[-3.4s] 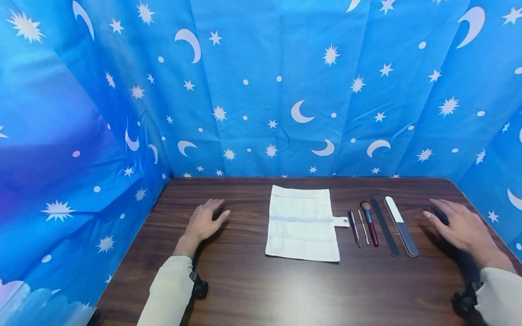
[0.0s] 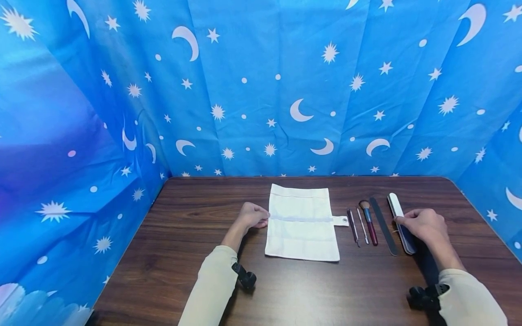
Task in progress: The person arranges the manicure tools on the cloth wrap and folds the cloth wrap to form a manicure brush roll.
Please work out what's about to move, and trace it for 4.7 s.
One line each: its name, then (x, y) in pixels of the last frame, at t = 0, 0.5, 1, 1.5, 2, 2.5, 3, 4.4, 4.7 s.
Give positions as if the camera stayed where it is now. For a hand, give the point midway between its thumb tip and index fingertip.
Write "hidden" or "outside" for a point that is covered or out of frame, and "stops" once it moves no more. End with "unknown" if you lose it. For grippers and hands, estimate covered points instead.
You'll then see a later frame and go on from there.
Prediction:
white and grey nail buffer: (402, 224) (400, 217) (389, 211) (379, 206) (363, 197) (346, 191) (324, 190) (294, 188) (294, 189)
right hand: (406, 220) (405, 214) (395, 207) (382, 201) (362, 191) (347, 186) (326, 188) (298, 190) (297, 190)

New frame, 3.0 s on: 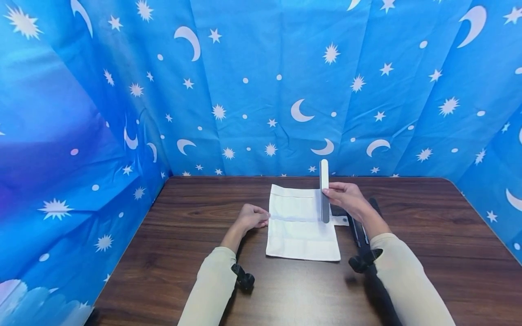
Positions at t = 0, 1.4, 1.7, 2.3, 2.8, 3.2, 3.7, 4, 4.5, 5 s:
white and grey nail buffer: (325, 190) (294, 188) (294, 189) (293, 190) (291, 191) (290, 192) (290, 192) (290, 192) (290, 193) (285, 198)
right hand: (326, 188) (298, 190) (297, 190) (298, 190) (295, 192) (294, 192) (294, 193) (294, 193) (294, 193) (288, 199)

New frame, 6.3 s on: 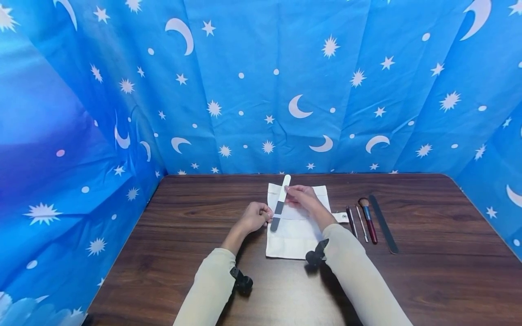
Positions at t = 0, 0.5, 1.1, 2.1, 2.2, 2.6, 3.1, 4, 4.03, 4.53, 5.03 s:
white and grey nail buffer: (281, 203) (281, 203) (279, 208) (277, 220) (277, 221) (278, 222) (277, 222) (276, 226) stops
left hand: (276, 215) (275, 215) (275, 215) (276, 215) (276, 215) (276, 215) (275, 213) (283, 212) (283, 212) (290, 217) (290, 218)
right hand: (289, 189) (289, 190) (287, 195) (283, 208) (284, 209) (284, 210) (284, 211) (295, 203) (297, 203) (325, 193) (365, 188)

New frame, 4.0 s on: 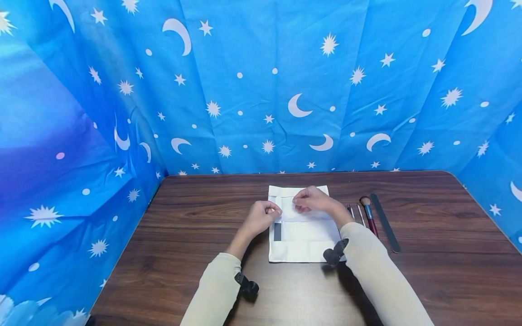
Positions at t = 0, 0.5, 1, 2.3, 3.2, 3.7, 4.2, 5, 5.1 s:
black nail file: (385, 222) (385, 222) (385, 222) (386, 222) (387, 222) (387, 221) (390, 212) (363, 199) (356, 197)
right hand: (297, 202) (325, 192) (366, 187) (388, 215) (387, 213) (387, 213) (391, 202) (364, 188) (357, 186)

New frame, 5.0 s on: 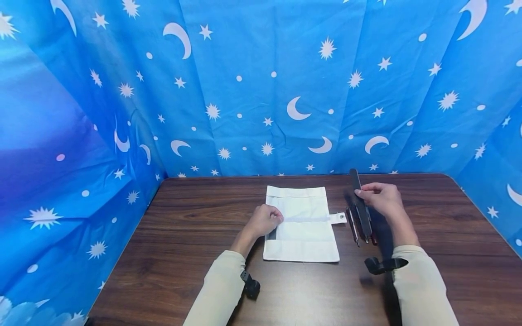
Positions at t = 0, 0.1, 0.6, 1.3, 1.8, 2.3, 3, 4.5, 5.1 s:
black nail file: (361, 201) (355, 199) (331, 198) (300, 196) (298, 195) (299, 193) (292, 198) (288, 208) (289, 213)
right hand: (362, 190) (356, 188) (332, 187) (306, 187) (304, 188) (307, 187) (298, 192) (293, 188) (294, 192)

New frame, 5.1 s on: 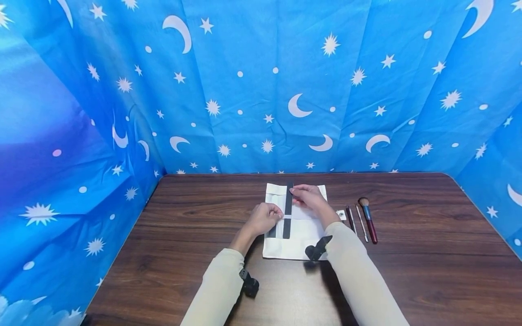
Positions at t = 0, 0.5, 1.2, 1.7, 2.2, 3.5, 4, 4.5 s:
black nail file: (289, 211) (288, 215) (288, 221) stops
left hand: (285, 216) (285, 215) (285, 215) (285, 215) (285, 216) (299, 218) stops
right hand: (294, 190) (294, 197) (293, 203) (293, 204) (292, 205) (331, 192) (363, 190) (375, 205)

